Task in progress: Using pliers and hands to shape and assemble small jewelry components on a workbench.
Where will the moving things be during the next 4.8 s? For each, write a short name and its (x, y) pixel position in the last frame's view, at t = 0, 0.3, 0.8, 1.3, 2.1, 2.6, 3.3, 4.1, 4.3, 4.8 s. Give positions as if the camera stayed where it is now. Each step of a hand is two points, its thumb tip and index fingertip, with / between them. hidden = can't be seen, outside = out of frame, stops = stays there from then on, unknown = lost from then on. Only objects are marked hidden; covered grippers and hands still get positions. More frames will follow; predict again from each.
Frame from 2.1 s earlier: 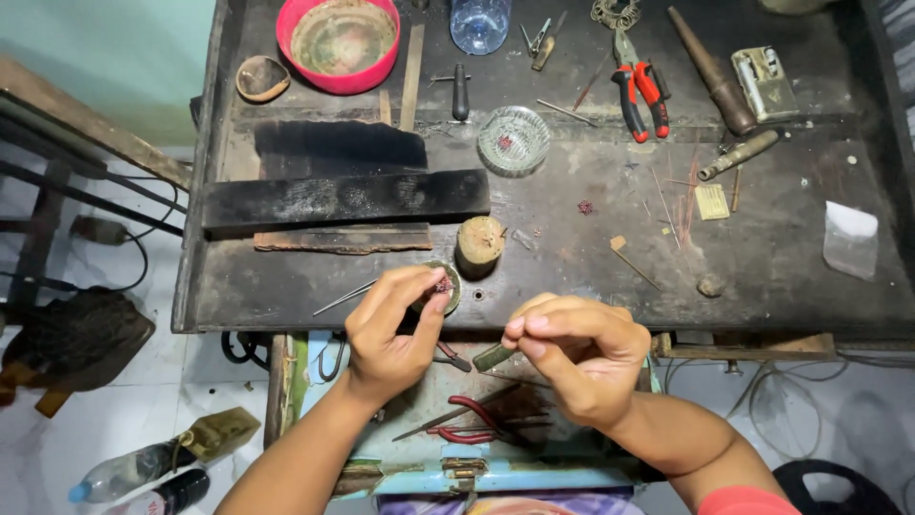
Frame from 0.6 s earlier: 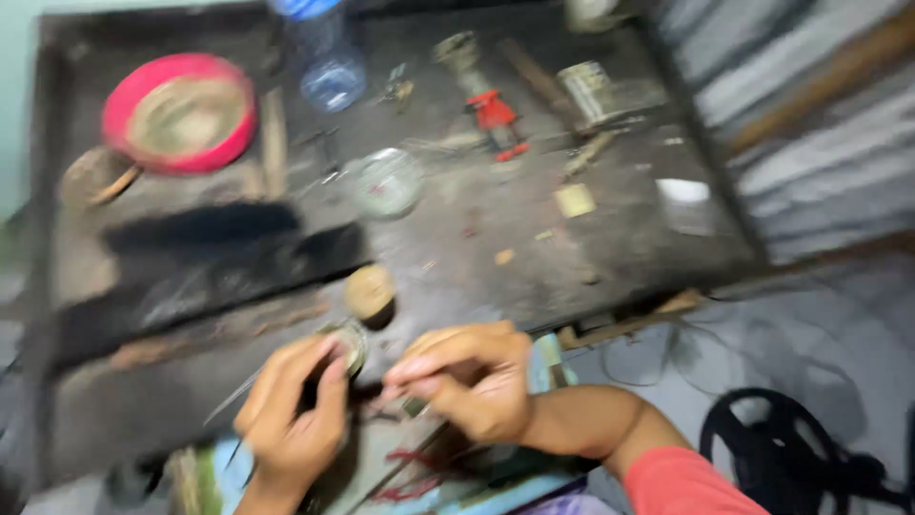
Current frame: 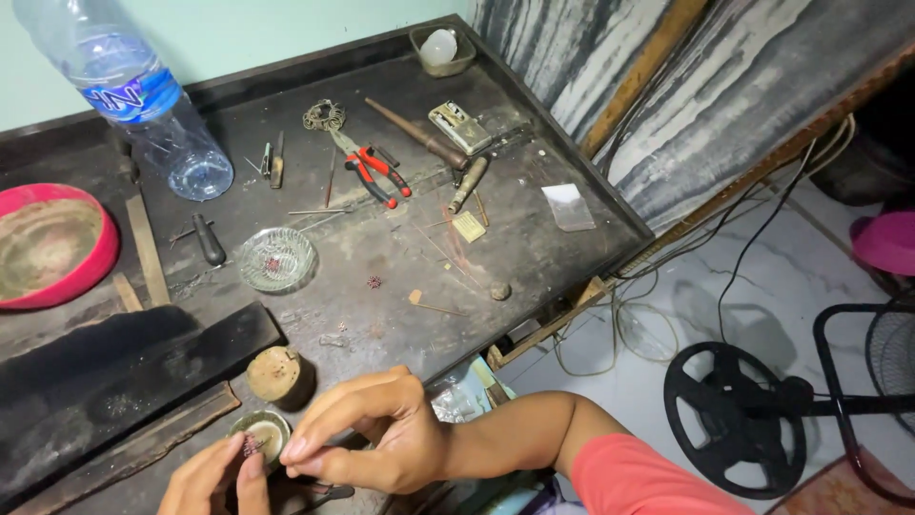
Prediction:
small red-stoned jewelry piece: (252, 446) (250, 446) (246, 449) (249, 452) (243, 452) (244, 454) (243, 465) (237, 471) (237, 472) (245, 471)
left hand: (252, 454)/(242, 439) (251, 454)/(242, 438) (248, 457)/(240, 440) (247, 456)/(241, 448) (247, 465)/(235, 451) (249, 467)/(237, 450) (245, 472)/(235, 455) (240, 486)/(225, 465) stops
right hand: (295, 468)/(297, 453) (293, 463)/(294, 451) (293, 459)/(295, 446) (308, 461)/(308, 451) (345, 442)/(338, 429) (351, 439)/(360, 404) (312, 436)/(314, 426) (278, 462)/(274, 459) (283, 461)/(281, 445) (280, 464)/(283, 439)

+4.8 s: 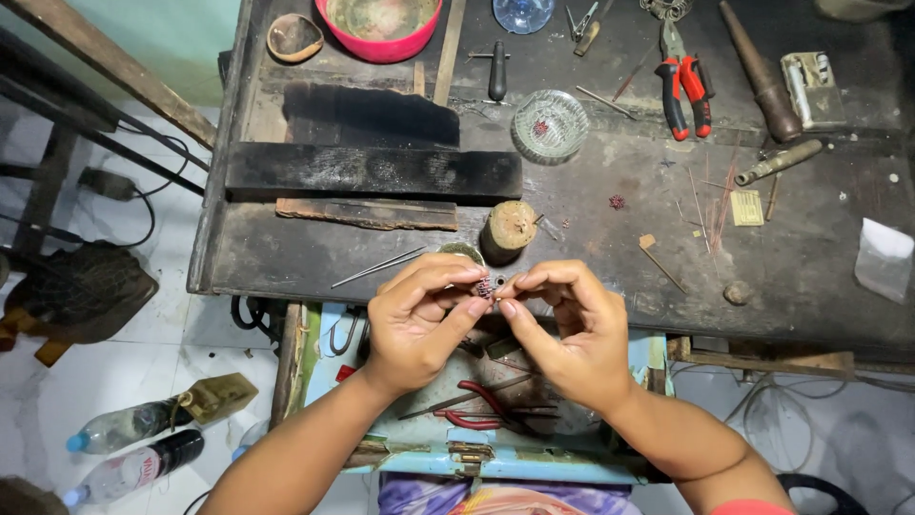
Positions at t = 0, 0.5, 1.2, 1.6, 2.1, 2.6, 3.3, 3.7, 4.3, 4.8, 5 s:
right hand: (508, 302)/(523, 284) (505, 301)/(521, 284) (500, 289)/(512, 284) (496, 290)/(513, 283) (492, 294)/(517, 297) (494, 296)/(529, 305) (496, 284)/(530, 287) (497, 283)/(531, 284) (494, 285)/(529, 284) stops

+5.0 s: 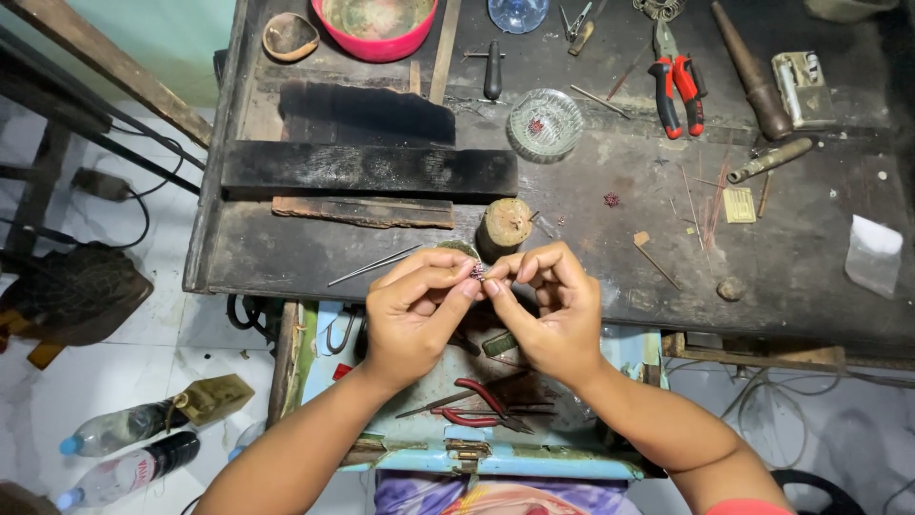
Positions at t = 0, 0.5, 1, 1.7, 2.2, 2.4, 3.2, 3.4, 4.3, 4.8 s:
small red-stoned jewelry piece: (479, 270) (474, 274) (474, 278) (476, 276) (475, 278) (475, 278) (451, 261) (459, 264) (443, 272) (458, 273)
left hand: (473, 281)/(473, 271) (472, 282)/(468, 275) (472, 285)/(465, 279) (472, 282)/(471, 275) (471, 284)/(468, 279) (471, 284)/(467, 277) (449, 271)/(446, 265) (455, 271)/(450, 265) (443, 274)/(443, 277) (455, 280)/(454, 277)
right hand: (486, 281)/(520, 284) (485, 284)/(516, 287) (484, 287)/(518, 292) (488, 283)/(521, 288) (484, 284)/(519, 293) (483, 285)/(519, 293) (658, 206)/(697, 226) (571, 263)/(579, 260) (543, 283)/(540, 280) (557, 281)/(552, 279)

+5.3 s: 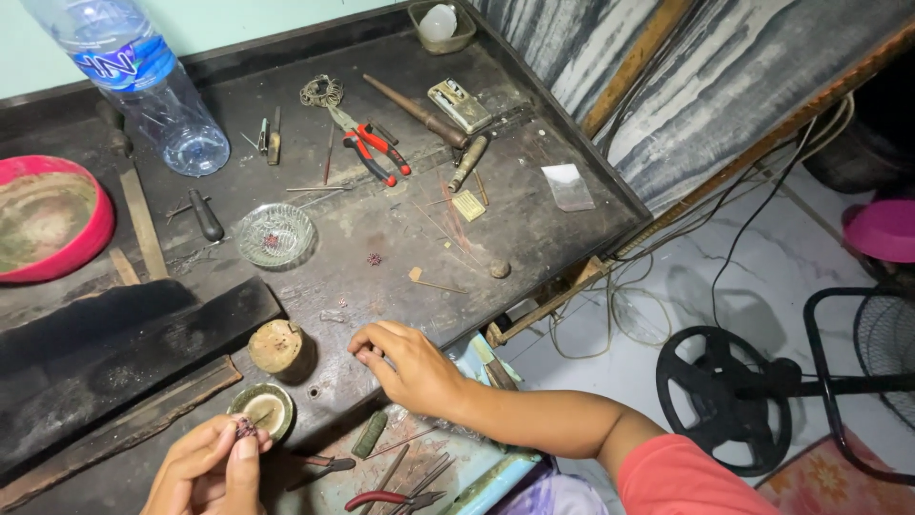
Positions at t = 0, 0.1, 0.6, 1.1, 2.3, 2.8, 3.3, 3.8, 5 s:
small red-stoned jewelry piece: (244, 428) (244, 428) (240, 425) (241, 427) (259, 439) (270, 452) (275, 449) stops
left hand: (246, 435)/(244, 433) (244, 434)/(243, 433) (234, 439)/(235, 439) (241, 440)/(236, 438) (259, 446)/(254, 444) (271, 456)/(265, 453) stops
right hand: (363, 355)/(354, 350) (362, 353)/(354, 356) (320, 310)/(310, 308) (312, 333)/(310, 333) (307, 424)/(306, 427) (305, 442)/(306, 445) (296, 443)/(294, 447) (295, 442)/(296, 445) (303, 436)/(308, 435)

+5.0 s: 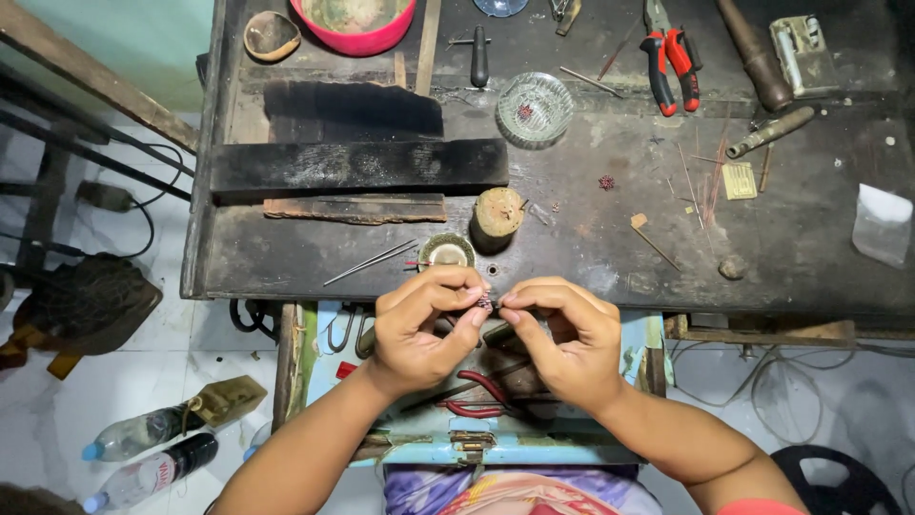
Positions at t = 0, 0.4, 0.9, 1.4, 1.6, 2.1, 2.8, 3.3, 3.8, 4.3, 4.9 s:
small red-stoned jewelry piece: (486, 302) (485, 302) (488, 306) (490, 309) (491, 309) (488, 311) (493, 315) (492, 316) (492, 313) (464, 274) (467, 271)
left hand: (486, 302)/(482, 299) (485, 304)/(481, 298) (487, 308)/(484, 305) (488, 312)/(485, 309) (489, 312)/(487, 309) (487, 313)/(484, 313) (489, 316)/(488, 318) (489, 317)/(488, 321) (488, 314)/(484, 317) (459, 283)/(459, 279) (458, 278)/(459, 271)
right hand: (506, 304)/(510, 306) (503, 310)/(507, 316) (502, 315)/(509, 319) (505, 318)/(525, 314) (506, 316)/(533, 310) (508, 315)/(531, 303) (510, 318)/(532, 307) (509, 319)/(534, 309) (506, 316)/(532, 307) (550, 265)/(544, 255) (533, 273)/(535, 271)

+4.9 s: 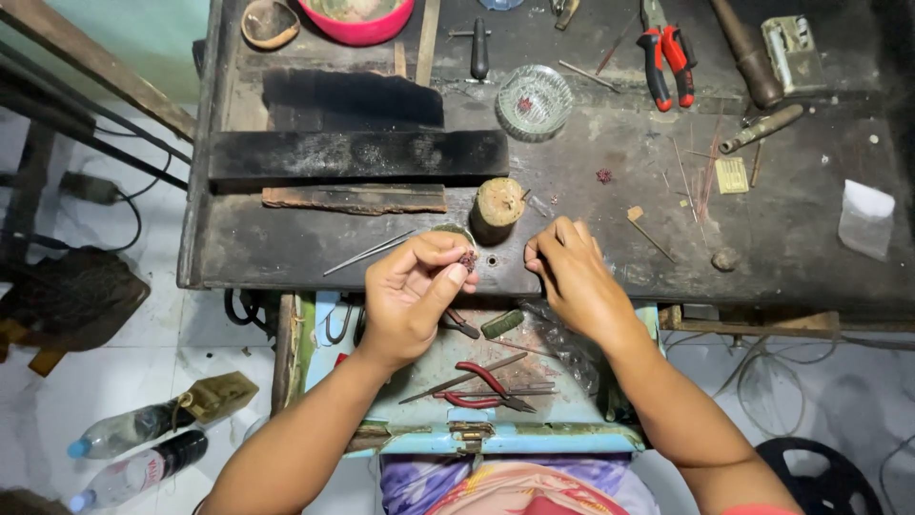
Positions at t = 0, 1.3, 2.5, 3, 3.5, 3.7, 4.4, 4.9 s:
small red-stoned jewelry piece: (467, 260) (495, 278) stops
left hand: (459, 267)/(460, 260) (485, 279)/(487, 275) stops
right hand: (530, 266)/(532, 264) (516, 274)/(517, 265) (511, 269)/(512, 271) (513, 277)/(506, 277) (514, 277)/(520, 269) (512, 279)/(525, 272) (509, 277)/(524, 277) (510, 275)/(524, 280)

